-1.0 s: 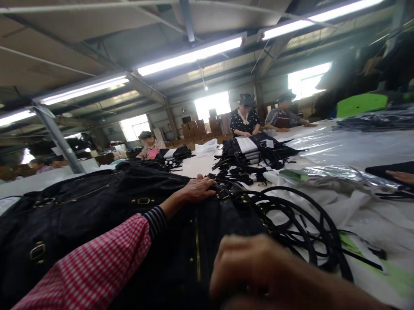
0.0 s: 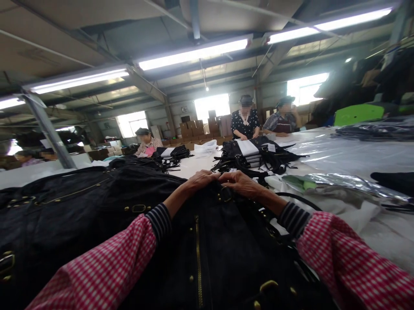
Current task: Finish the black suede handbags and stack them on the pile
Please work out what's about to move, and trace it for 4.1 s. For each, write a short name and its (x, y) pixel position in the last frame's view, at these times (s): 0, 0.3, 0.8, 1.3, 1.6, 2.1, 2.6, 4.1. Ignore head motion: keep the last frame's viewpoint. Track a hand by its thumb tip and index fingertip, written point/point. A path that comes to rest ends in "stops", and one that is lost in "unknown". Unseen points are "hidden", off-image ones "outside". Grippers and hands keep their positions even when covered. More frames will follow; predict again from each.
black suede handbag with gold zippers: (217, 250) (215, 251) (212, 271) (217, 260) (211, 245) (214, 244) (221, 277) outside
left hand: (221, 175)/(212, 184) (217, 172)/(208, 176) (212, 172)/(206, 175) (209, 161)/(212, 163) (201, 154)/(212, 163) (204, 154)/(205, 167) (202, 162)/(203, 171) (235, 241)/(237, 243)
right hand: (222, 185)/(217, 188) (229, 187)/(231, 197) outside (195, 177)/(194, 179) (207, 163)/(203, 161) (209, 162)/(207, 163) (266, 243)/(267, 247) (242, 245)/(242, 256)

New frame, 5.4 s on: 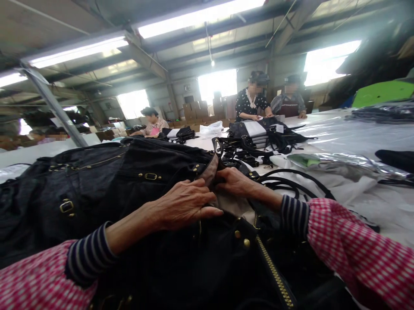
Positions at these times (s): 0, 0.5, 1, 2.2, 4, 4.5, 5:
black suede handbag with gold zippers: (217, 250) (234, 241) (246, 232) (232, 237) (238, 226) (232, 226) (233, 238)
light green paper slip: (395, 248) (395, 248) (395, 248) (395, 248) (395, 248) (395, 248) outside
left hand: (220, 213)/(208, 209) (265, 165)/(239, 174) (254, 190)/(252, 191) (245, 204)/(232, 197) unknown

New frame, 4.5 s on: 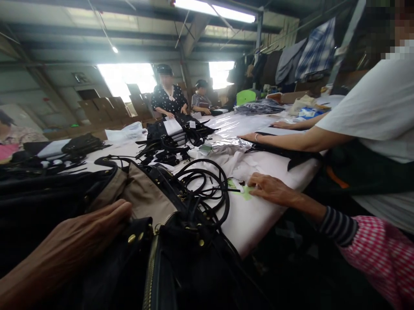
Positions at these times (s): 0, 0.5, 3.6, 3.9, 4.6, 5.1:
black suede handbag with gold zippers: (136, 250) (137, 264) hidden (119, 280) (123, 286) (130, 280)
light green paper slip: (246, 193) (255, 189) hidden hidden hidden (249, 192)
left hand: (121, 216)/(127, 223) (110, 224)/(124, 228) unknown

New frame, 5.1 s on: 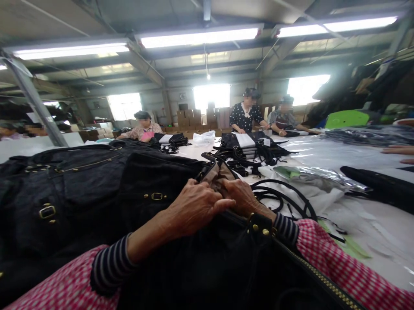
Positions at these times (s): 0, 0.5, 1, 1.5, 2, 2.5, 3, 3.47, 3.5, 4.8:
black suede handbag with gold zippers: (220, 254) (219, 232) (222, 233) (222, 222) (221, 231) (223, 237) (224, 236) (222, 231) (222, 230) (215, 200)
left hand: (229, 207)/(219, 213) (219, 190)/(221, 190) (217, 187)/(215, 189) (216, 189)/(216, 193) (216, 189)/(215, 192) (217, 189)/(214, 192) (216, 189)/(215, 192) (216, 189)/(215, 192) stops
right hand: (221, 190)/(223, 189) (221, 191)/(220, 189) (256, 178)/(253, 180) (259, 172)/(255, 172) (265, 176)/(263, 179) (304, 196)/(305, 199) (292, 194)/(295, 195) (275, 202)/(275, 204) (275, 202)/(275, 203) (253, 174)/(249, 169)

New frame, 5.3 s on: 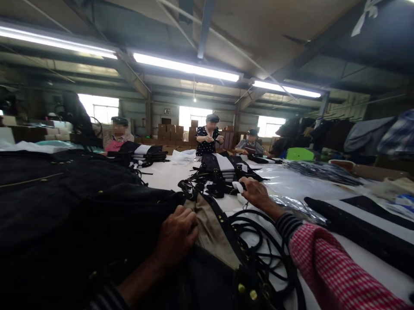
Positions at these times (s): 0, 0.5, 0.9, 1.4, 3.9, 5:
black suede handbag with gold zippers: (191, 267) (194, 284) (194, 279) (198, 265) hidden outside
bundled black strap with white wrap: (237, 187) (239, 219) stops
right hand: (245, 190)/(240, 182) (289, 201)/(287, 202) (325, 256)/(337, 273) (321, 259)/(335, 278) (214, 178)/(217, 181) (231, 296)/(230, 301)

